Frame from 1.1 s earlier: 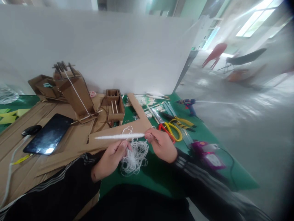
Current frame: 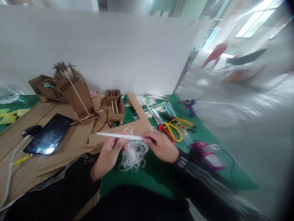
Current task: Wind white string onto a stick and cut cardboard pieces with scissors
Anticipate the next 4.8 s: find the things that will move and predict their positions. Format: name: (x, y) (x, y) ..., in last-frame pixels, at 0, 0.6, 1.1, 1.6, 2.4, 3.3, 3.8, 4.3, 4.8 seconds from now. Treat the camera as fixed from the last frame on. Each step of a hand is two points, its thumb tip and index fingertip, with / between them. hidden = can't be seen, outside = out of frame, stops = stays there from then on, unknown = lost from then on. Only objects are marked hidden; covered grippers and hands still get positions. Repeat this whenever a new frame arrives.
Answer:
stick wound with white string: (122, 136) (123, 137) (124, 137) (126, 137) (127, 136) (130, 135) stops
right hand: (143, 140)/(144, 141) (146, 138)/(146, 142) (147, 137)/(147, 138) (150, 134)/(150, 138) (150, 134)/(150, 135) (153, 131)/(153, 135) (154, 132)/(155, 132) (154, 130)/(155, 134) (154, 128)/(153, 129)

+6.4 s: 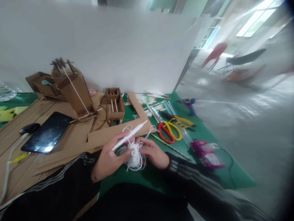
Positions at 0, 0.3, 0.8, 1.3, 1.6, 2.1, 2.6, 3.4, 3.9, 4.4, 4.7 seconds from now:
right hand: (136, 147)/(137, 148) (134, 148)/(133, 149) (134, 150)/(132, 150) (132, 153)/(132, 148) (138, 153)/(133, 151) (136, 149)/(134, 136) (133, 147)/(133, 147) (132, 147)/(130, 149) (134, 147)/(133, 149) (137, 144)/(136, 138) (133, 148)/(134, 143)

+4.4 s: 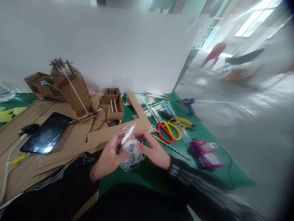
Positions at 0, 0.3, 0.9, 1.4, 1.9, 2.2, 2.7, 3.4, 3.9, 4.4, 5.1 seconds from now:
stick wound with white string: (129, 134) (131, 136) (128, 136) (129, 139) (128, 139) (129, 137) (129, 137) (130, 135) (132, 137) (132, 145) (115, 135)
tangled bundle of white string: (131, 154) (132, 158) (130, 160) (131, 159) (130, 160) (130, 160) (131, 161) (132, 159) (133, 159) (131, 159) (127, 156)
left hand: (129, 148)/(129, 132) (131, 150)/(130, 134) (130, 146)/(128, 133) (128, 146)/(129, 136) (128, 145)/(128, 135) (128, 146)/(130, 140) (130, 148)/(133, 141) (130, 148)/(135, 139) (128, 146)/(133, 146) (126, 140)/(129, 143) (128, 154)/(130, 153)
right hand: (136, 143)/(135, 138) (133, 148)/(133, 142) (133, 147)/(132, 146) (135, 142)/(134, 144) (136, 147)/(137, 150) (137, 148)/(138, 151) (136, 149)/(138, 151) (137, 146)/(136, 147) (143, 137)/(137, 132) (142, 133)/(135, 132) (132, 143)/(134, 144)

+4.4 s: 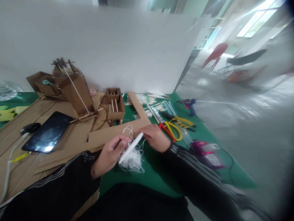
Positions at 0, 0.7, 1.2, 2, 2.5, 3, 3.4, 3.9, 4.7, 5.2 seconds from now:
stick wound with white string: (133, 145) (117, 135) (135, 141) (119, 155) (114, 153) (115, 153) (117, 157) (114, 156) (129, 128) (125, 131)
tangled bundle of white string: (132, 159) (128, 156) (136, 156) (134, 161) (135, 152) (132, 157) (133, 160) (132, 159) (126, 156) (126, 156)
left hand: (127, 141)/(130, 143) (129, 155)/(131, 154) unknown
right hand: (143, 133)/(136, 133) (133, 144)/(135, 144) (142, 138)/(139, 140) (135, 144)/(131, 144) (145, 132)/(144, 136) (143, 139)/(144, 139) (135, 136)/(134, 128) (142, 138)/(135, 134) (152, 127)/(152, 130) (149, 131)/(146, 131)

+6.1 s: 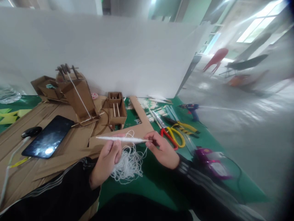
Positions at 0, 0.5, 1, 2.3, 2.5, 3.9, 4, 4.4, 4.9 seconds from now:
stick wound with white string: (123, 139) (120, 140) (117, 140) (113, 142) (110, 145) (114, 156) (113, 155) (108, 148) (110, 151)
left hand: (119, 140)/(125, 137) (120, 141)/(124, 135) (120, 141)/(124, 137) (125, 143)/(128, 141) (124, 144)/(126, 139) (130, 156)/(128, 141) (130, 155)/(127, 140) (125, 151)/(123, 137) (127, 151)/(124, 137)
right hand: (147, 141)/(146, 142) (145, 143)/(145, 146) (142, 146)/(141, 148) (139, 149)/(140, 142) (133, 155)/(140, 149) (132, 151)/(133, 157) (132, 152)/(133, 157) (132, 154)/(136, 158) (130, 158)/(131, 157)

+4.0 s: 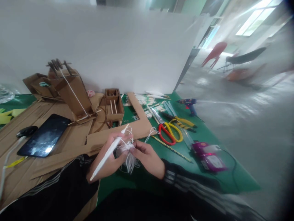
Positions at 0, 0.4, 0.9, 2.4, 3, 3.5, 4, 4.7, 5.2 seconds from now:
stick wound with white string: (110, 152) (105, 145) (107, 147) (111, 149) (109, 151) (117, 160) (113, 147) (125, 156) (136, 155)
tangled bundle of white string: (128, 156) (128, 155) (129, 157) (134, 152) (137, 152) (141, 150) (144, 148) (127, 158) (129, 155)
left hand: (127, 151)/(124, 136) (122, 147)/(120, 134) (124, 147)/(121, 134) (125, 148)/(124, 136) (120, 142)/(122, 134) (117, 145)/(117, 149) (110, 147)/(106, 152) (119, 161)/(123, 158) (125, 151)/(128, 149)
right hand: (129, 147)/(130, 152) (129, 150)/(134, 154) (126, 154)/(129, 152) (139, 146)/(132, 145) (133, 145)/(130, 147) unknown

